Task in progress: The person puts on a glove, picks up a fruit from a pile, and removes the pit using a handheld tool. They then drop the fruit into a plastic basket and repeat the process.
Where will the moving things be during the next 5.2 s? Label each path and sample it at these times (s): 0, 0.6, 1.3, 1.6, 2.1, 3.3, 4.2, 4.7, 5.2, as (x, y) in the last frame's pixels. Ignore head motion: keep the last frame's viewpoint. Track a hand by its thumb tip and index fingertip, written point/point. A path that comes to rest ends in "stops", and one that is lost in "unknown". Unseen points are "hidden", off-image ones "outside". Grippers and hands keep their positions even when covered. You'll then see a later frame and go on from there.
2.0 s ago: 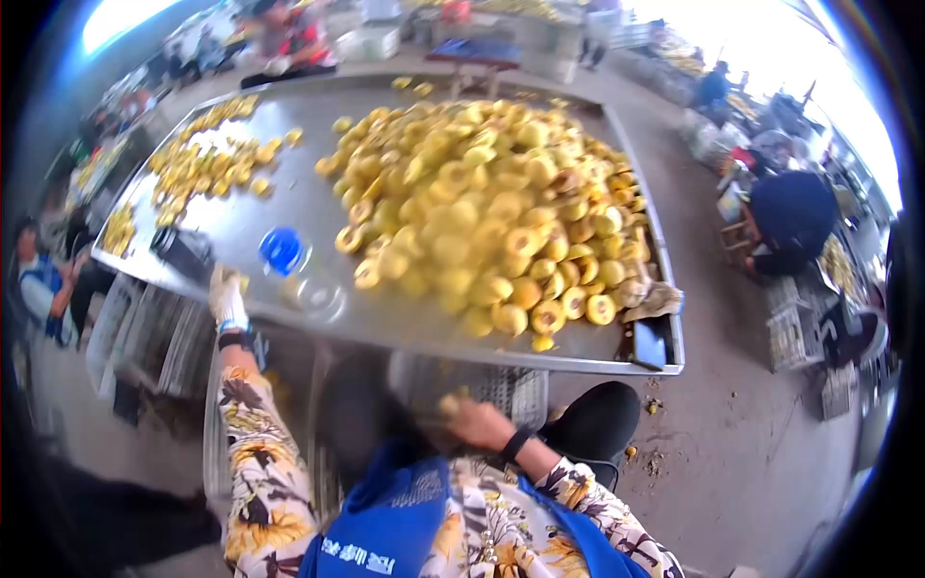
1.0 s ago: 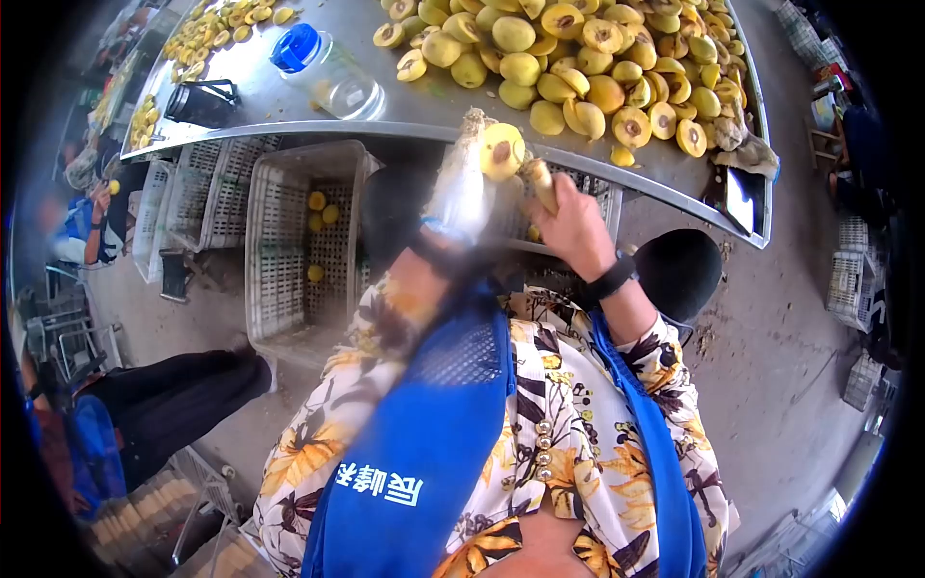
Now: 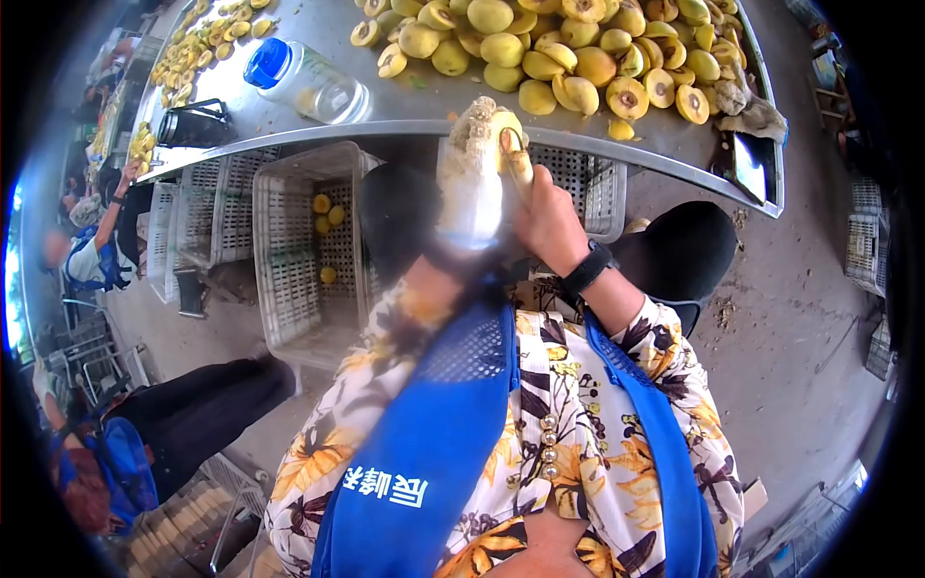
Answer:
wooden-handled pitting tool: (520, 165) (514, 169) (511, 180) (512, 184) (511, 187) (508, 199) (509, 205) (525, 193) (550, 152)
yellow peach half: (504, 137) (498, 142) (502, 152) (503, 149) (510, 151) (505, 160) (503, 174) (461, 165) (511, 156)
left hand: (515, 133)/(498, 112) (494, 137)/(492, 116) (508, 145)/(502, 132) (494, 133)/(497, 127) (504, 131)/(510, 137) (496, 126)/(512, 151) (497, 148)/(504, 158) (428, 126)/(464, 139) (462, 137)/(501, 134)
right hand: (518, 204)/(531, 190) (518, 207)/(527, 192) (514, 214)/(522, 201) (505, 221)/(504, 219) (501, 227)/(500, 220) (499, 241)/(498, 237) (510, 243)/(510, 239) (529, 214)/(544, 205) (522, 153)/(519, 164)

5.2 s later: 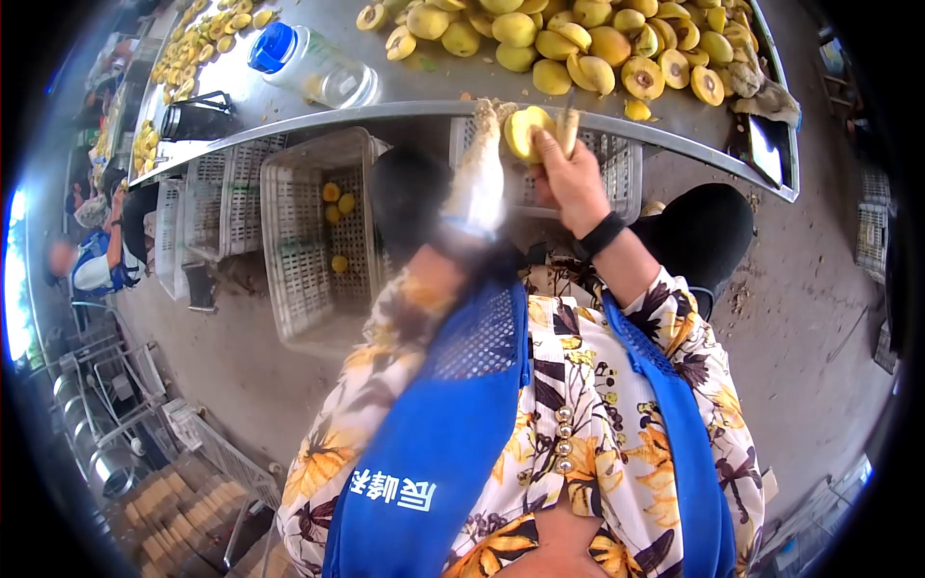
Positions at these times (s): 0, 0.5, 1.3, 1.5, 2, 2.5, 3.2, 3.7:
wooden-handled pitting tool: (568, 130) (525, 160) (520, 163) (522, 164) (518, 178) (516, 181) (515, 185) (512, 195)
yellow peach half: (528, 134) (502, 138) (510, 140) (511, 140) (517, 149) (514, 151) (511, 159) (516, 167)
left hand: (478, 114)/(517, 112) (465, 107)/(497, 107) (484, 119)/(505, 114) (503, 133)/(504, 120) (504, 118)/(518, 126) (507, 120)/(519, 139) (499, 125)/(524, 134) (501, 133)/(514, 138)
right hand: (540, 131)/(535, 143) (522, 186)/(543, 179) (526, 194)/(535, 181) (530, 196)/(540, 183) (520, 217)/(531, 204) (505, 209)/(510, 211) (502, 219)/(506, 212) (506, 231)/(509, 222)

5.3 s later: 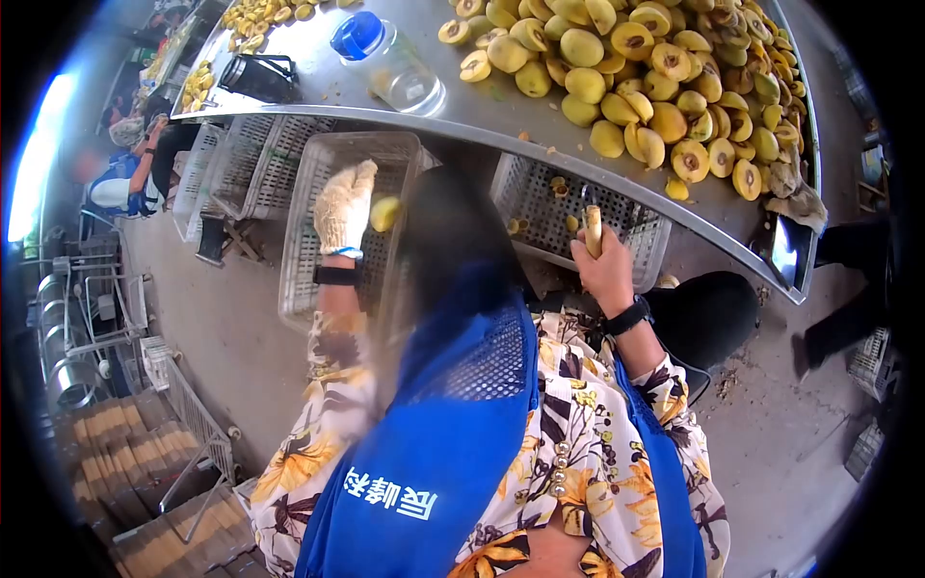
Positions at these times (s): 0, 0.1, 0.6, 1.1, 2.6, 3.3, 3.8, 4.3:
wooden-handled pitting tool: (593, 227) (579, 224) (618, 224) (615, 197) (562, 232) (579, 227) (555, 231) (614, 189)
yellow peach half: (476, 65) (476, 65) (483, 75) (569, 207) (568, 197) (570, 182) hidden hidden
yellow peach half: hidden hidden hidden (496, 86) (496, 86) (496, 86) (496, 86) (537, 105)
left hand: (374, 163)/(377, 164) (396, 137)/(390, 136) (491, 76)/(491, 75) (546, 179)/(563, 168) (555, 164)/(570, 174) (555, 141)/(580, 156) (448, 98)/(431, 86) (539, 106)/(549, 96)
right hand: (575, 242)/(585, 236) (566, 243)/(575, 235) (591, 236)/(597, 222) (586, 204)/(598, 192) (546, 260)/(547, 255) (567, 255)/(565, 246) (541, 254)/(545, 255) (594, 198)/(588, 192)

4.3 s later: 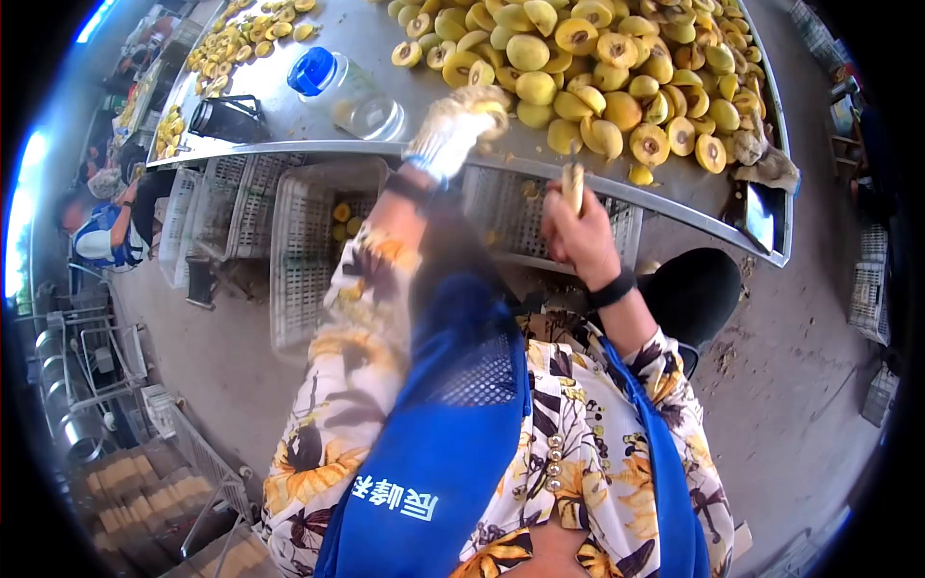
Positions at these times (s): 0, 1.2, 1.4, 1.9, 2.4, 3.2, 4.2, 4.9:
wooden-handled pitting tool: (572, 185) (530, 231) (531, 227) (526, 233) (541, 233) (579, 151) (540, 200) (532, 215)
yellow peach half: (488, 116) (516, 193) (520, 189) (535, 194) (394, 180) hidden hidden hidden
yellow peach half: (481, 72) (481, 72) (481, 72) (481, 72) (481, 72) (531, 145) (529, 178) (507, 184)
left hand: (489, 117)/(499, 105) (493, 139)/(530, 162) (505, 136)/(539, 162) (526, 158)/(537, 169) (380, 140)/(390, 147) (519, 152)/(537, 124) (498, 163)/(522, 154) (480, 121)/(521, 173)
right hand: (552, 197)/(548, 192) (526, 253)/(537, 242) (523, 249)/(533, 243) (511, 264)/(510, 261) (531, 250)/(533, 252) (557, 168)/(549, 167) (533, 231)/(548, 222) (531, 236)/(539, 211)

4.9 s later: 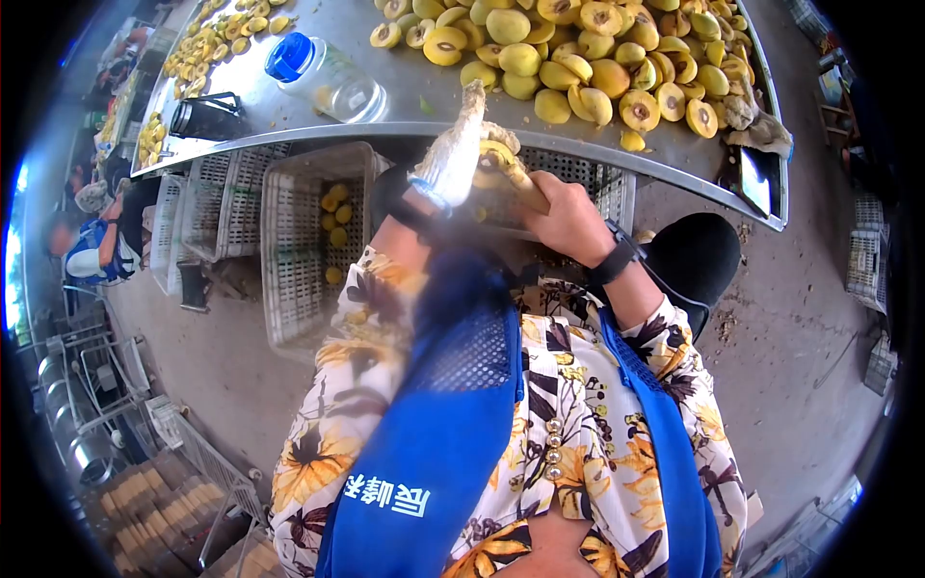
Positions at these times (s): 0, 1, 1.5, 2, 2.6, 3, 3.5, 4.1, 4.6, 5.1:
wooden-handled pitting tool: (523, 185) (515, 174) (514, 194) (513, 203) (514, 203) (514, 205) (511, 219) (532, 168) (526, 161) (549, 171)
yellow peach half: (496, 155) (492, 148) (508, 160) (511, 169) (516, 167) (513, 173) (510, 180) (442, 158) hidden hidden
yellow peach half: (478, 77) (478, 77) (478, 77) (478, 77) (478, 77) (478, 77) (478, 77) (478, 77) (478, 77) (483, 59)
left hand: (464, 91)/(509, 143) (452, 111)/(495, 125) (488, 109)/(517, 136) (498, 115)/(519, 132) (509, 157)/(517, 125) (504, 134)/(521, 134) (498, 133)/(528, 148) (403, 138)/(442, 141) (327, 160)/(319, 155) (498, 72)/(477, 59)
right hand: (524, 206)/(531, 181) (518, 203)/(532, 187) (516, 219)/(528, 208) (501, 235)/(502, 234) (507, 238)/(504, 229) (509, 240)/(506, 233) (506, 255)/(500, 246) (511, 196)/(512, 182) (508, 184)/(511, 162) (533, 194)/(541, 174)

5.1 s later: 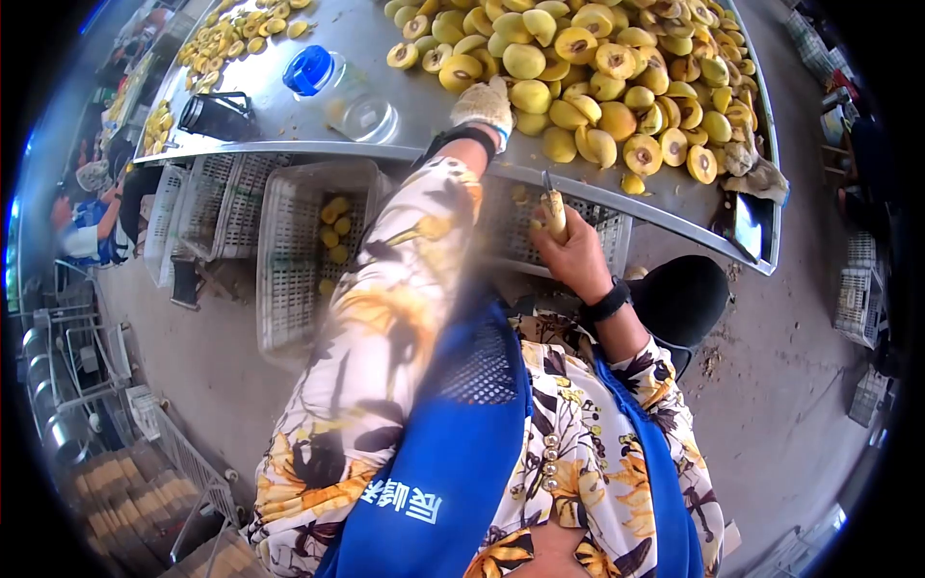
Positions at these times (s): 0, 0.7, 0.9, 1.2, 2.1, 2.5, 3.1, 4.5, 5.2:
wooden-handled pitting tool: (554, 211) (548, 200) (559, 181) (599, 148) (518, 235) (511, 246) (539, 226) (553, 178) (534, 215)
yellow peach half: (499, 91) (514, 182) (528, 193) (515, 202) (518, 200) (512, 208) (485, 187) hidden hidden
left hand: (512, 107)/(493, 92) (495, 145)/(521, 152) (508, 163)/(522, 166) (498, 171)/(514, 173) (511, 171)/(524, 172) (498, 159)/(522, 182) (453, 158)/(493, 165) (511, 140)/(533, 157) (499, 159)/(524, 162)
right hand: (537, 232)/(546, 213) (537, 222)/(556, 206) (537, 201)/(560, 184) (603, 171)/(613, 145) (525, 261)/(534, 249) (501, 278)/(502, 273) (527, 257)/(526, 256) (533, 194)/(545, 172) (531, 249)/(545, 240)

